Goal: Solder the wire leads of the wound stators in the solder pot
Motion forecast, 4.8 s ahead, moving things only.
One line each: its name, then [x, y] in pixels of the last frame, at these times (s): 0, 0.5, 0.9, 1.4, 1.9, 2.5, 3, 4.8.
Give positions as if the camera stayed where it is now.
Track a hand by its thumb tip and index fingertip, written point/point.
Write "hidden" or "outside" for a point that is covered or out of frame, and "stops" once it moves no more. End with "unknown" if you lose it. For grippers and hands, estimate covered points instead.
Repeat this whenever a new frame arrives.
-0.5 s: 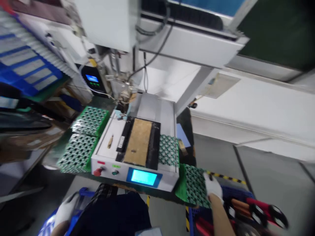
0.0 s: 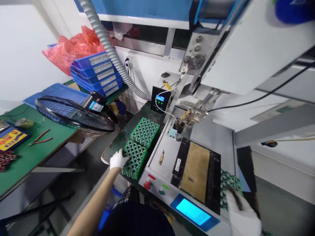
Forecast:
green circuit board panel: outside [263, 230] stops
green circuit board panel: [133, 159] [131, 159] [139, 161] [204, 166] [201, 164] [201, 164] [198, 165] [196, 164]
left hand: [128, 153]/[122, 149] [120, 155]/[116, 153] [130, 167]/[127, 162] [204, 183]/[195, 161] [204, 180]/[195, 160] [204, 179]/[194, 160] [201, 178]/[191, 160] [163, 191]/[162, 196]
right hand: [227, 190]/[230, 188] [154, 169]/[151, 166] [179, 175]/[177, 165] [217, 162]/[221, 154] [213, 161]/[220, 154] [212, 160]/[218, 153] [217, 159]/[222, 155] [189, 154]/[191, 144]

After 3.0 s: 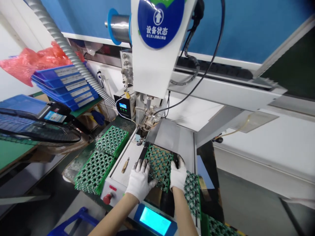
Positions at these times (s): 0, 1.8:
left hand: [156, 180]/[149, 163] [124, 202]/[123, 209]
right hand: [173, 159]/[178, 155] [147, 157]/[151, 147]

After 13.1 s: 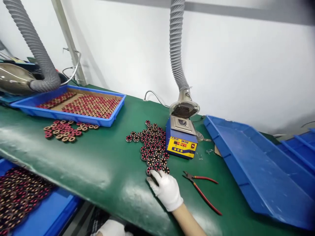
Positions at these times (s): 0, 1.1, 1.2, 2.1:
round wound stators with red coils: [152, 172] [185, 130] [183, 131] [184, 136]
left hand: [133, 233]/[127, 232] [174, 137]/[188, 126] [174, 136]/[187, 127] [177, 137]/[187, 130]
right hand: [151, 177]/[150, 172] [187, 133]/[186, 121] [194, 128]/[186, 121] [188, 135]/[187, 131]

